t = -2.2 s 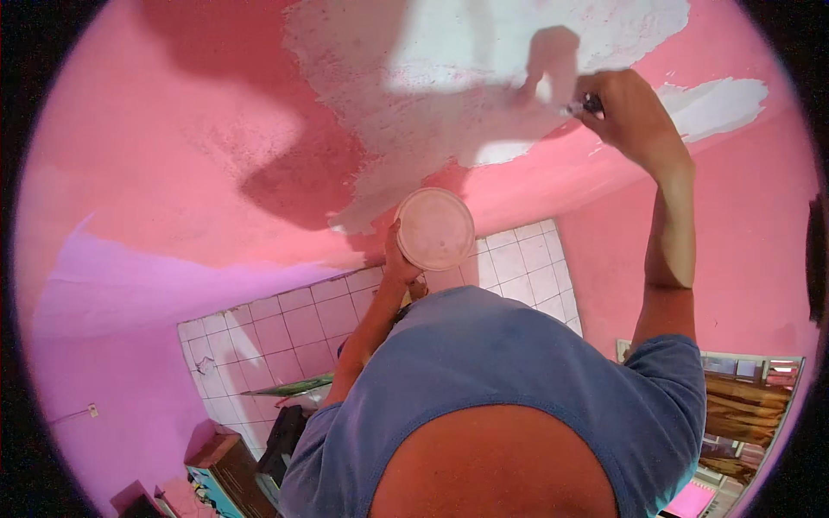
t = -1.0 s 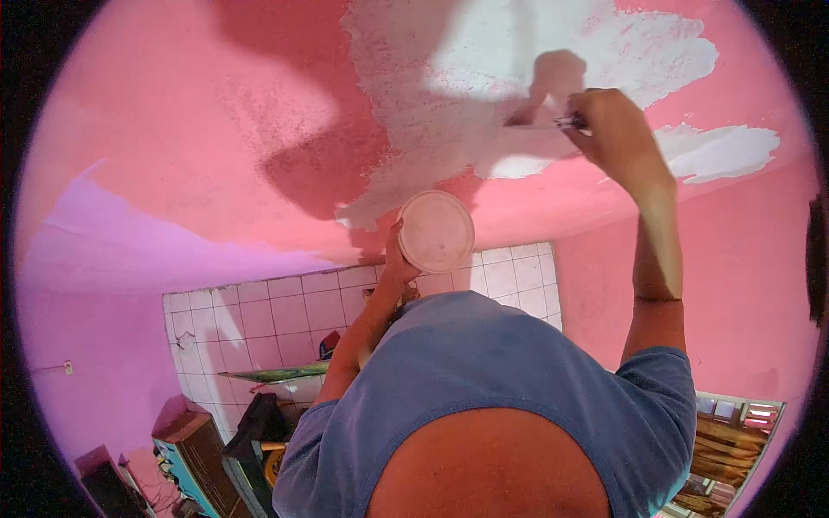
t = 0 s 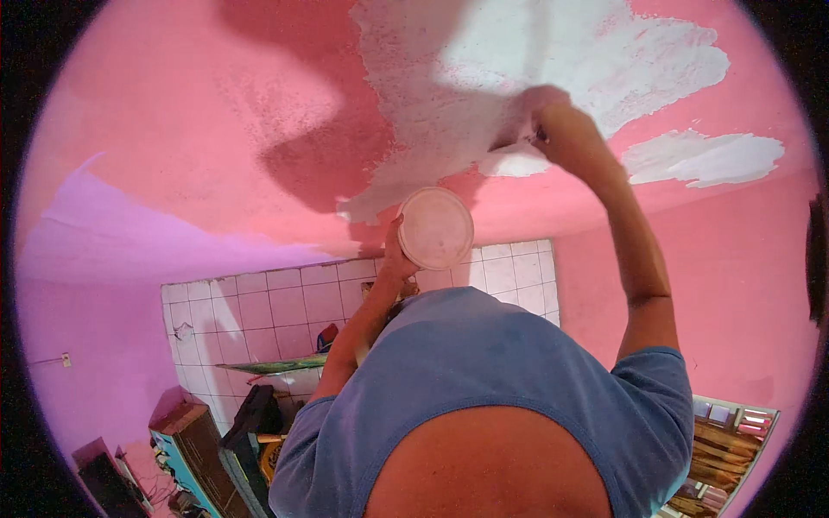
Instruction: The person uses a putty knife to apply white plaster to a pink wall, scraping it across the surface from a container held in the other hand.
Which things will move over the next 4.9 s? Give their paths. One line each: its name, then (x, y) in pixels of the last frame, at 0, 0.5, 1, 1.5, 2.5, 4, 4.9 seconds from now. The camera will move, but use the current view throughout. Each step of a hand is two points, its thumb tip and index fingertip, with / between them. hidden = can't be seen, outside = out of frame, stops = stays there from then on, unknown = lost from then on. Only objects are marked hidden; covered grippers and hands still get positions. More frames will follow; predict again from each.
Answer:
metal putty knife with black handle: (522, 144) (621, 88) (556, 127) (658, 73) (607, 103) (603, 97) (621, 96)
right hand: (533, 129)/(541, 123) (653, 91)/(658, 81) (572, 113)/(578, 98) (692, 73)/(693, 61) (635, 93)/(637, 75) (625, 86)/(626, 58) (647, 87)/(649, 64)

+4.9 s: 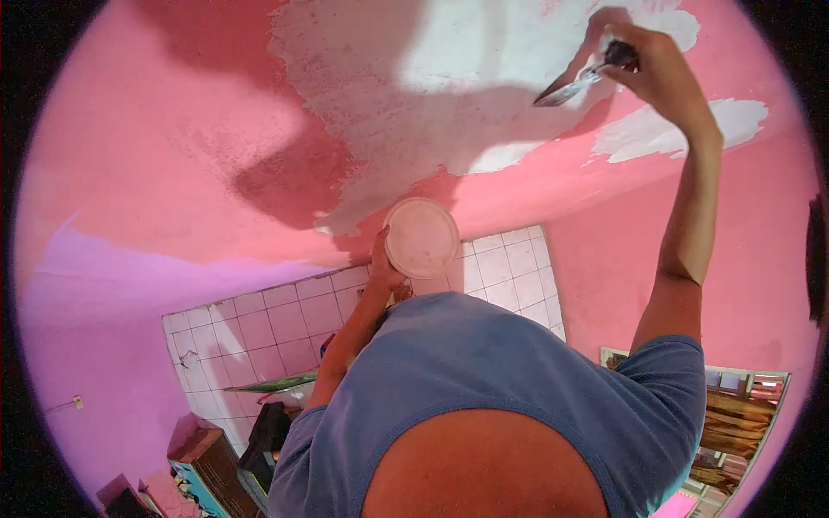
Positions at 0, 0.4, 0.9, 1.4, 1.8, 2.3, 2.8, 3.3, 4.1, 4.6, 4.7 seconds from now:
metal putty knife with black handle: (584, 78) (537, 137) (557, 79) (520, 137) (536, 93) (498, 151) (553, 75) (501, 115) (484, 138) (555, 37) (567, 36)
right hand: (612, 64)/(611, 39) (558, 124)/(554, 101) (579, 68)/(577, 34) (534, 129)/(532, 115) (559, 89)/(554, 58) (510, 143)/(515, 132) (583, 76)/(583, 37) (519, 107)/(510, 76) (499, 125)/(499, 109) (591, 28)/outside (603, 33)/outside

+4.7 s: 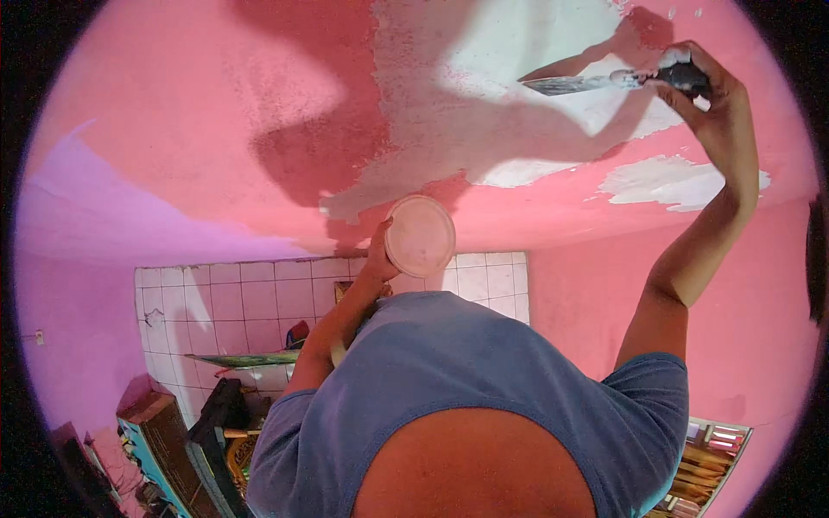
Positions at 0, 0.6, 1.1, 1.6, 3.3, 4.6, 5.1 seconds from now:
metal putty knife with black handle: (617, 80) (471, 172) (501, 157) (503, 135) (493, 101) (467, 106) (496, 91)
right hand: (647, 86)/(652, 57) (481, 170)/(484, 159) (515, 161)/(520, 143) (522, 126)/(523, 106) (514, 83)/(510, 56) (482, 82)/(473, 54) (520, 70)/(511, 35)

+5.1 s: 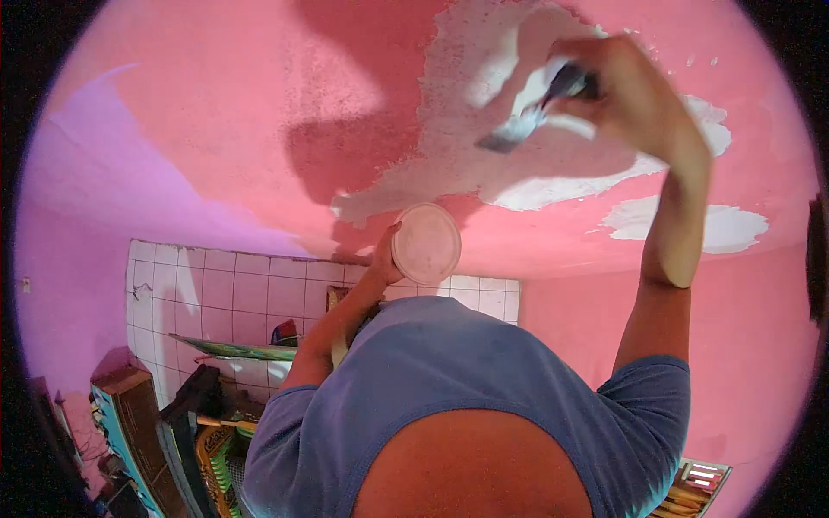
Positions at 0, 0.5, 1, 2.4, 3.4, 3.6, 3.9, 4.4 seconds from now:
metal putty knife with black handle: (535, 114) (517, 130) (583, 72) (512, 122) (482, 133) (461, 90) (457, 152) (431, 55)
right hand: (558, 99)/(555, 67) (531, 110)/(522, 85) (611, 69)/(611, 37) (518, 102)/(512, 82) (456, 83)/(428, 78) (431, 31)/(400, 25) (427, 95)/(414, 93) (410, 14)/(395, 12)

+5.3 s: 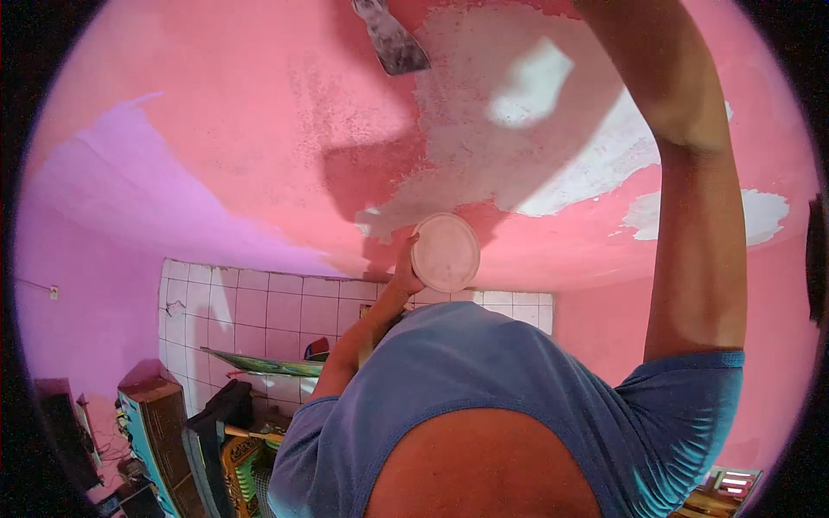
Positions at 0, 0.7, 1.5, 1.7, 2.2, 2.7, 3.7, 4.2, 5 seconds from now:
metal putty knife with black handle: (387, 31) (429, 73) (469, 149) (460, 104) (497, 167) (578, 142) (532, 327) (488, 331) (524, 345)
round white plastic lid: (444, 253) (443, 253) (441, 255) (443, 254) (438, 255) (453, 250) (462, 268) (480, 259) (474, 264)
left hand: (415, 230)/(439, 227) (411, 229)/(436, 227) (416, 233)/(442, 229) (414, 231)/(437, 227) (425, 248)/(428, 228) (413, 236)/(443, 223) (429, 228)/(466, 241) (440, 218)/(472, 229) (446, 224)/(475, 236)
right hand: (358, 38)/(344, 37) (381, 36)/(362, 30) (448, 118)/(426, 110) (428, 66)/(403, 58) (482, 130)/(466, 120) (594, 137)/(610, 111) (513, 357)/(529, 347) (486, 367)/(498, 352) (528, 379)/(534, 369)

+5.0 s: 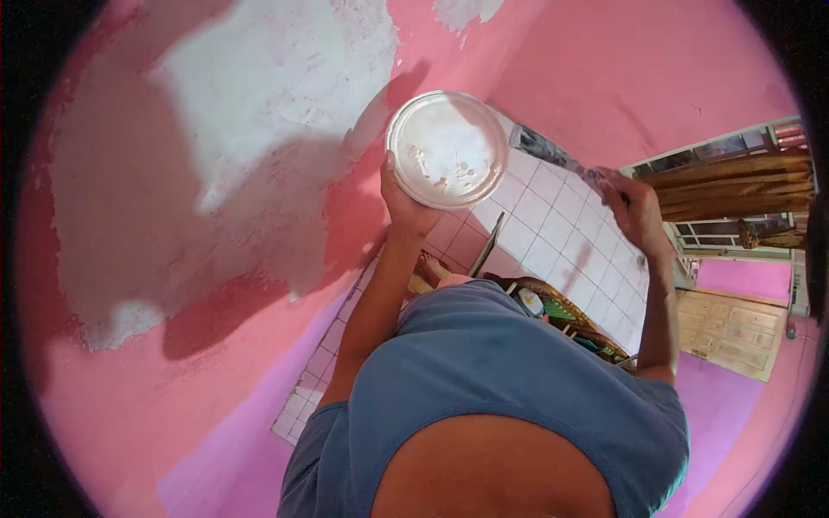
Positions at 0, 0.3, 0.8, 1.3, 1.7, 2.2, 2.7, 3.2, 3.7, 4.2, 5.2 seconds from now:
metal putty knife with black handle: (567, 162) (559, 153) (537, 187) (554, 163) (548, 176) (542, 179) (555, 174) (542, 183) (532, 175) (532, 157) (549, 180)
round white plastic lid: (447, 150) (450, 156) (449, 165) (448, 157) (449, 154) (457, 159) (463, 158) (464, 151) (454, 170) (445, 179) (461, 145)
left hand: (385, 154)/(417, 131) (392, 159)/(426, 134) (399, 165)/(430, 144) (401, 163)/(431, 140) (410, 160)/(433, 137) (389, 158)/(433, 138) (397, 149)/(437, 133) (398, 144)/(438, 126) (394, 176)/(424, 149) (377, 195)/(406, 151) (401, 157)/(428, 128)
right hand: (604, 185)/(597, 171) (593, 164)/(586, 154) (570, 190)/(563, 183) (581, 171)/(579, 162) (566, 185)/(565, 178) (571, 188)/(569, 181) (581, 180)/(577, 168) (571, 193)/(564, 178) (566, 190)/(560, 168) (573, 173)/(563, 155) (589, 204)/(580, 187)

